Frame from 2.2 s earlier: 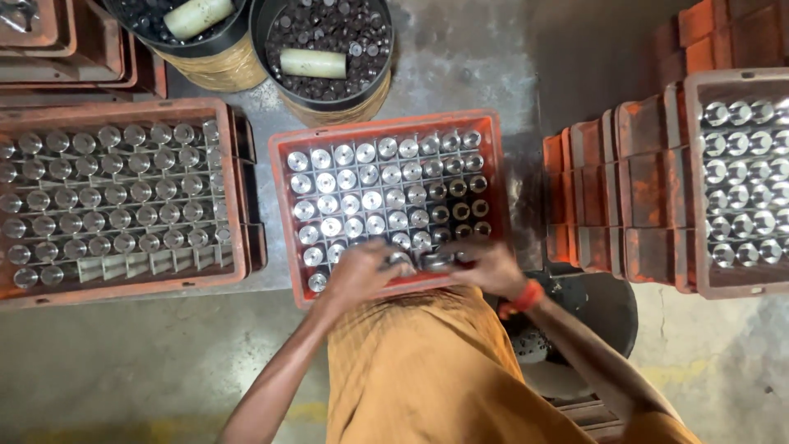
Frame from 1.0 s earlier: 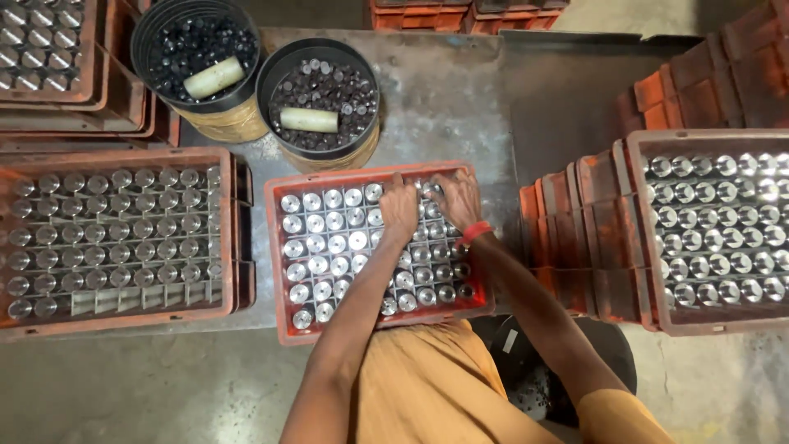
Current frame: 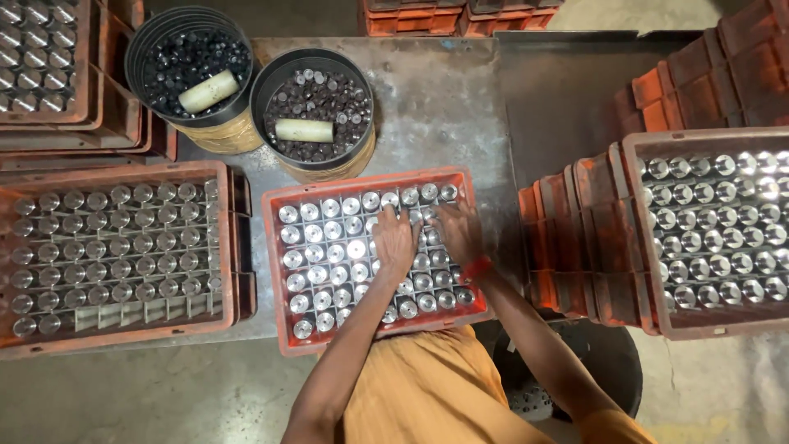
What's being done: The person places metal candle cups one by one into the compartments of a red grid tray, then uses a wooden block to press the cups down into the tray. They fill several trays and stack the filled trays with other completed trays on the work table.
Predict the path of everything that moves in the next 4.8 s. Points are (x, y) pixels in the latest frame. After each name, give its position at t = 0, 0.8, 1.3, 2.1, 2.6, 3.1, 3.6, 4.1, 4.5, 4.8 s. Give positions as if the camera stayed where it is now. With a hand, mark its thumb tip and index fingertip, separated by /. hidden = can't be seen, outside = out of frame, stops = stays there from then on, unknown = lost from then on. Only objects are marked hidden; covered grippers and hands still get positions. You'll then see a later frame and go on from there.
shiny metal cup: hidden hidden hidden hidden hidden hidden hidden (440, 279) (459, 287) (449, 287)
left hand: (421, 223)/(405, 213) (414, 238)/(420, 217) (420, 242)/(409, 231) (414, 261)/(418, 248) (421, 271)/(405, 255) (418, 263)/(406, 255) (419, 284)/(423, 263) (426, 287)/(419, 270) (428, 291)/(419, 272) (413, 310)/(429, 289)
right hand: (430, 221)/(433, 208) (445, 234)/(439, 218) (434, 242)/(437, 233) (440, 249)/(433, 228) (437, 248)/(428, 230) (442, 267)/(446, 254) (445, 284)/(446, 259) (439, 283)/(442, 275) (448, 293)/(453, 273) (457, 298)/(456, 280)

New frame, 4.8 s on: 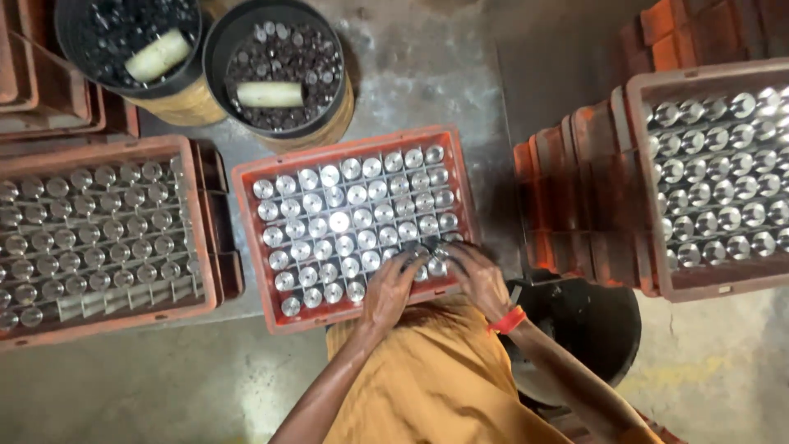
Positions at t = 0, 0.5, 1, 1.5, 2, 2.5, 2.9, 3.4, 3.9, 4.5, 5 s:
shiny metal cup: (439, 176) (439, 176) (439, 176) (439, 176) (439, 176) (439, 176) (439, 176) (439, 176) (439, 176) (451, 186) (462, 194)
shiny metal cup: (444, 199) (444, 199) (444, 199) (444, 199) (444, 199) (444, 199) (440, 200) (420, 198) (420, 190) hidden hidden
shiny metal cup: (448, 222) (448, 222) (448, 222) (448, 222) (448, 222) (448, 222) (457, 229) (469, 238) (451, 222) hidden hidden
shiny metal cup: hidden hidden hidden hidden (487, 271) (458, 267) hidden hidden hidden hidden hidden
shiny metal cup: hidden (419, 262) (411, 278) hidden hidden hidden hidden hidden hidden hidden hidden
shiny metal cup: hidden (435, 268) (461, 257) hidden hidden hidden hidden hidden hidden hidden hidden
left hand: (405, 278)/(420, 256) (411, 276)/(412, 274) (424, 286)/(414, 273) (434, 252)/(445, 239) (441, 223)/(439, 215) (453, 255)/(459, 238) (440, 204)/(428, 194) (408, 180)/(429, 194) (419, 183)/(424, 170) (438, 138)/(438, 136) (431, 107)/(444, 112)
right hand: (450, 264)/(448, 245) (435, 276)/(433, 254) (451, 262)/(450, 248) (465, 276)/(446, 266) (495, 256)/(494, 237) (459, 287)/(454, 271) (432, 228)/(441, 208) (464, 223)/(457, 223) (444, 224)/(446, 210) (436, 168)/(434, 137) (440, 193)/(450, 173)

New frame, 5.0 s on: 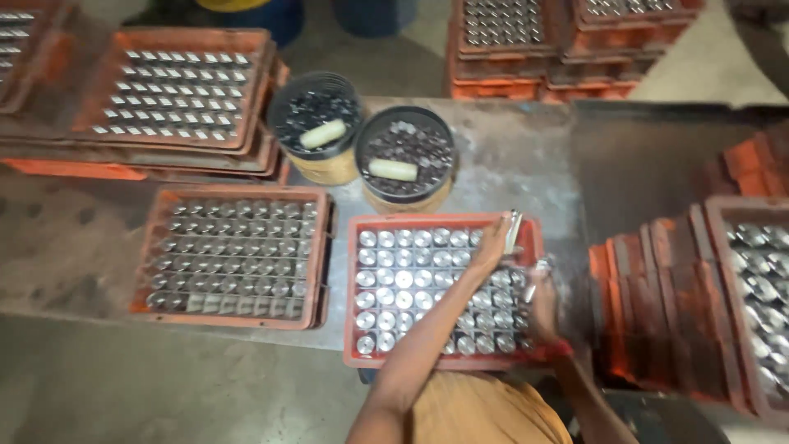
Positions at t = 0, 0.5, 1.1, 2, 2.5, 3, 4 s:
handful of small dark caps: hidden hidden hidden (421, 146) (438, 164) (425, 321) (331, 362)
left hand: (517, 202)/(526, 208) (474, 250)/(477, 239) (317, 353)/(312, 345) (325, 308)/(321, 302) (347, 310)/(346, 305) (418, 290)/(435, 288) (321, 342)/(335, 335)
right hand: (514, 277)/(526, 261) (538, 279)/(542, 264) (461, 243)/(471, 214) (399, 140)/(408, 137) (438, 127)/(431, 142) (402, 304)/(406, 302) (381, 365)/(377, 357)

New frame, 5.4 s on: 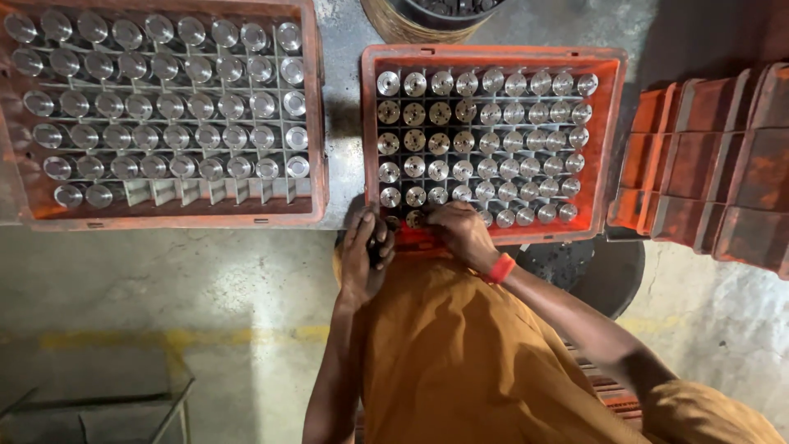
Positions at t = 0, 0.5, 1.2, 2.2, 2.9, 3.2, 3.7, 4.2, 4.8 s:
handful of small dark caps: (376, 247) (411, 239) (409, 232) (438, 219) (429, 214) (448, 223) (441, 230) (461, 231) (492, 233)
left hand: (370, 219)/(377, 209) (417, 219)/(415, 196) (404, 210)/(415, 202) (444, 205)/(444, 188) (435, 192)/(436, 185) (457, 199)/(461, 192) (441, 206)/(449, 201) (468, 203)/(481, 203) (506, 210)/(508, 219)
right hand: (432, 230)/(429, 221) (422, 221)/(413, 212) (438, 211)/(439, 199) (449, 208)/(444, 200) (467, 204)/(465, 197) (472, 212)/(469, 203) (485, 218)/(487, 214) (508, 212)/(508, 196) (526, 225)/(512, 199)

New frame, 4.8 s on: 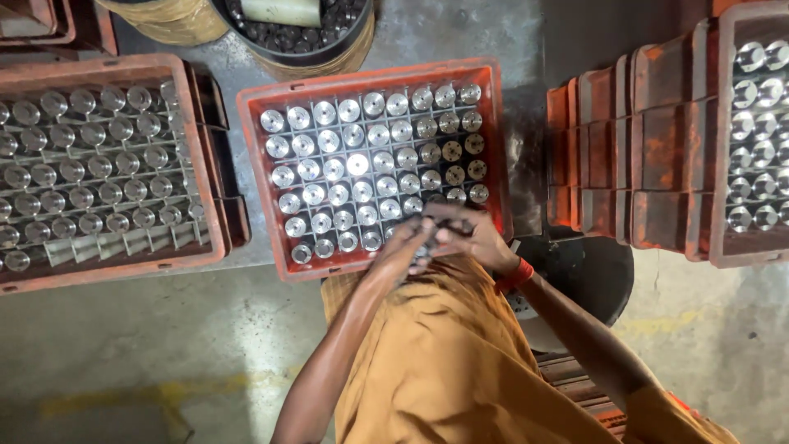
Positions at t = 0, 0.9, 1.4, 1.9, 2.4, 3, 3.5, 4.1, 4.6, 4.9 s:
handful of small dark caps: (422, 247) (416, 240) (407, 236) (383, 250) (287, 259) (298, 248) (313, 243) (294, 236) (303, 224) (296, 222)
left hand: (430, 222)/(438, 231) (426, 221)/(432, 209) (406, 217)/(418, 210) (390, 232)/(396, 210) (269, 245)/(286, 246) (279, 227)/(294, 227) (307, 224)/(311, 204) (273, 211)/(301, 227) (293, 212)/(296, 197) (281, 202)/(301, 198)
right hand: (446, 235)/(433, 211) (460, 218)/(457, 205) (486, 225)/(487, 226) (399, 241)/(387, 226) (317, 219)/(319, 214) (330, 200)/(332, 189) (311, 223)/(301, 207) (311, 167)/(313, 161) (317, 145)/(318, 137) (300, 138)/(302, 130)

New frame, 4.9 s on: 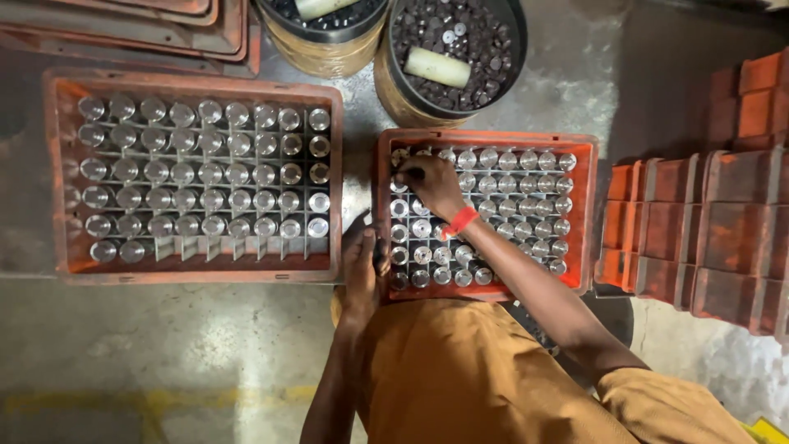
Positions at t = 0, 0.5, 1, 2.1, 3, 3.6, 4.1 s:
handful of small dark caps: hidden hidden hidden (426, 35) (445, 144) (395, 274) (425, 281)
left hand: (368, 230)/(384, 228) (368, 236)/(372, 226) (366, 229)/(391, 220) (438, 42)/(443, 15) (441, 104)/(446, 140) (378, 255)/(389, 270) (432, 261)/(436, 273)
right hand: (398, 175)/(399, 168) (407, 166)/(408, 155) (404, 246)/(398, 233) (481, 256)/(480, 248) (500, 270)/(498, 258) (443, 258)/(445, 255) (445, 266)/(439, 259)

